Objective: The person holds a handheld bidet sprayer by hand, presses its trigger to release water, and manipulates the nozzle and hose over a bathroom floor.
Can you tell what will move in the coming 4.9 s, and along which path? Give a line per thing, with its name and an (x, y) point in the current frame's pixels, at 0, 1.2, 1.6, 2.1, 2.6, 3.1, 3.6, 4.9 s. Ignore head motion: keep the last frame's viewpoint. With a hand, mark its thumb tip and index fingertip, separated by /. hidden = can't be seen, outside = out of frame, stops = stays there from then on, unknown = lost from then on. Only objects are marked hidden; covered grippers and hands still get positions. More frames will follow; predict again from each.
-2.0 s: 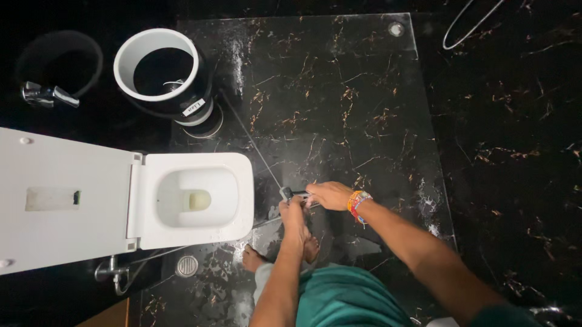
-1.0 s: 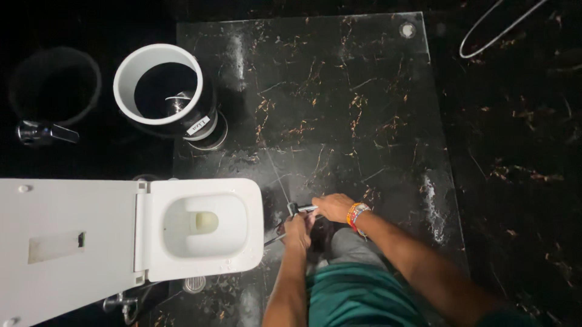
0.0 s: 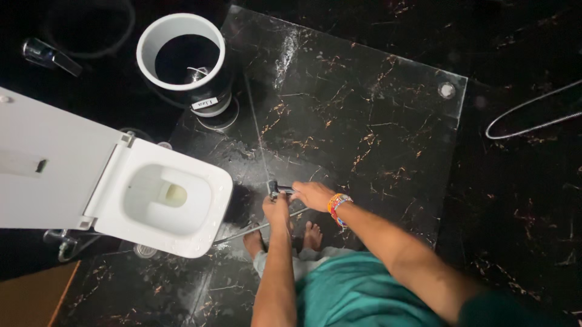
chrome handheld bidet sprayer with hose: (279, 190) (276, 181) (274, 167) (279, 163) (281, 159) (286, 153) (284, 155) (244, 177)
left hand: (282, 192)/(283, 196) (282, 185)/(279, 188) (281, 170)/(270, 169) (292, 170)/(281, 170) (295, 166)/(283, 165) (301, 160)/(289, 156) (297, 162)/(287, 162) (249, 181)/(249, 184)
right hand: (293, 196)/(298, 192) (294, 186)/(296, 182) (282, 180)/(276, 176) (280, 184)/(274, 175) (286, 184)/(279, 169) (285, 180)/(281, 165) (281, 175)/(276, 167) (258, 189)/(260, 186)

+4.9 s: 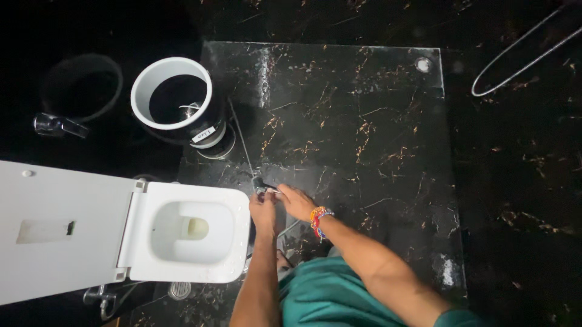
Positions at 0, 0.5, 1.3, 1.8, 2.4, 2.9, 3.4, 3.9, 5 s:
chrome handheld bidet sprayer with hose: (265, 187) (265, 191) (280, 195) (290, 200) (300, 201) (274, 215) (283, 216) (304, 209) (293, 226)
left hand: (270, 190)/(271, 193) (269, 194)/(270, 195) (282, 198)/(284, 197) (292, 202)/(294, 201) (302, 204)/(303, 205) (276, 220)/(278, 220) (285, 218)/(286, 219) (302, 213)/(304, 214) (294, 228)/(295, 230)
right hand: (279, 195)/(281, 192) (278, 200)/(282, 197) (292, 207)/(297, 204) (303, 217)/(306, 214) (308, 216)/(316, 215) (287, 226)/(292, 222) (298, 223)/(302, 221) (315, 220)/(319, 218) (301, 244)/(307, 243)

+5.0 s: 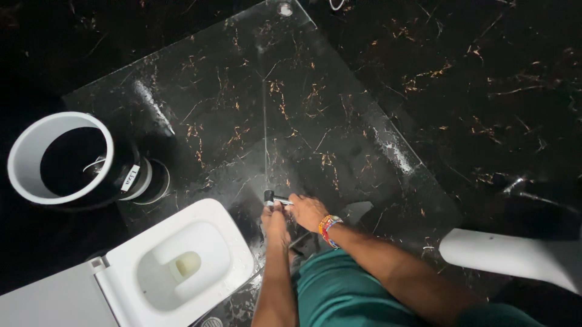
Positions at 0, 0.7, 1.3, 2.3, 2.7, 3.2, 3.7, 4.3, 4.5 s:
chrome handheld bidet sprayer with hose: (275, 199) (265, 204) (267, 212) (313, 217) (329, 218) (323, 219) (308, 223) (300, 230) (300, 231)
left hand: (277, 201)/(280, 202) (269, 207)/(272, 208) (269, 214)/(271, 215) (313, 220)/(313, 222) (333, 225)/(333, 225) (327, 227)/(327, 226) (313, 231)/(313, 229) (306, 238)/(305, 232) (306, 238)/(306, 233)
right hand: (289, 207)/(295, 203) (281, 212)/(286, 208) (282, 221)/(286, 216) (330, 229)/(333, 224) (343, 232)/(346, 228) (338, 234)/(341, 230) (320, 238)/(324, 232) (313, 245)/(316, 238) (313, 246)/(317, 239)

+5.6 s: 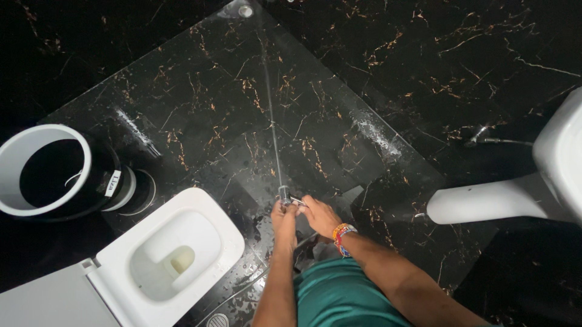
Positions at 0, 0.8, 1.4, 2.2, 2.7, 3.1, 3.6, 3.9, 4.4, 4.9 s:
chrome handheld bidet sprayer with hose: (288, 197) (275, 201) (284, 196) (292, 194) (291, 195) (289, 196) (287, 198) (287, 200) (287, 199) (279, 206)
left hand: (296, 203)/(294, 201) (281, 207)/(280, 205) (289, 202)/(289, 198) (298, 200)/(297, 197) (296, 201)/(296, 197) (295, 202)/(295, 199) (293, 205)/(293, 200) (293, 206)/(293, 200) (292, 206)/(291, 201) (284, 210)/(282, 208)
right hand: (303, 208)/(304, 202) (292, 211)/(295, 206) (300, 207)/(302, 202) (307, 205)/(309, 199) (305, 206)/(308, 200) (304, 207)/(306, 200) (303, 210)/(305, 203) (305, 211)/(305, 204) (303, 210)/(304, 204) (296, 215)/(296, 210)

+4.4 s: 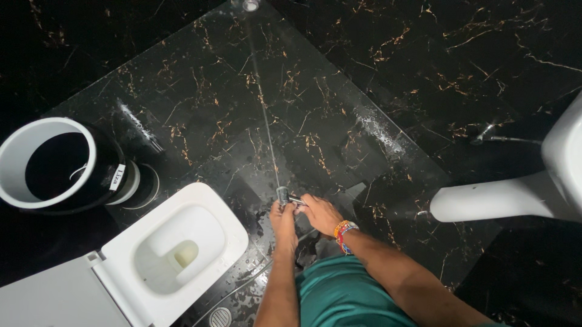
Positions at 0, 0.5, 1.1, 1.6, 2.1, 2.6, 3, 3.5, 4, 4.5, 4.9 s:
chrome handheld bidet sprayer with hose: (287, 197) (279, 204) (264, 206) (272, 203) (276, 203) (276, 206) (275, 206) (276, 204) (278, 204) (289, 207) (304, 204)
left hand: (293, 203)/(291, 198) (285, 208)/(283, 205) (269, 211)/(269, 208) (278, 208)/(277, 206) (281, 208)/(281, 205) (280, 209)/(280, 206) (279, 210)/(279, 207) (281, 209)/(280, 205) (282, 209)/(281, 204) (293, 211)/(292, 209) (308, 208)/(308, 206)
right hand: (304, 208)/(305, 202) (296, 213)/(297, 208) (281, 214)/(281, 209) (289, 211)/(291, 208) (294, 213)/(297, 208) (292, 216)/(295, 211) (292, 215)/(294, 210) (294, 213)/(295, 209) (294, 213)/(297, 209) (303, 218)/(306, 213) (317, 215)/(321, 211)

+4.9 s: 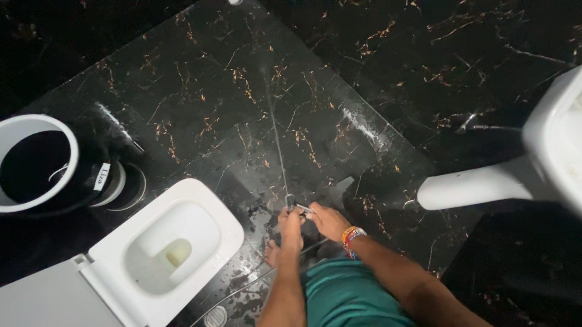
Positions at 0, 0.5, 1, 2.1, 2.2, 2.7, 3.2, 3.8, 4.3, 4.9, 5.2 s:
chrome handheld bidet sprayer with hose: (296, 204) (316, 188) (335, 184) (345, 183) (345, 183) (348, 182) (343, 184) (334, 193) (311, 206) (296, 219) (292, 204)
left hand: (299, 208)/(299, 206) (321, 197)/(320, 195) (342, 191)/(341, 191) (351, 192)/(348, 186) (352, 192)/(348, 186) (354, 191)/(351, 187) (351, 192)/(344, 185) (341, 198)/(335, 194) (318, 210)/(313, 210) (303, 219)/(295, 221) (297, 204)/(293, 207)
right hand: (310, 215)/(313, 211) (331, 200)/(333, 197) (347, 198)/(349, 196) (357, 197)/(358, 194) (358, 197)/(359, 194) (361, 197)/(361, 192) (358, 197)/(357, 193) (349, 203)/(349, 201) (332, 211)/(328, 205) (317, 216)/(309, 211) (315, 201)/(295, 195)

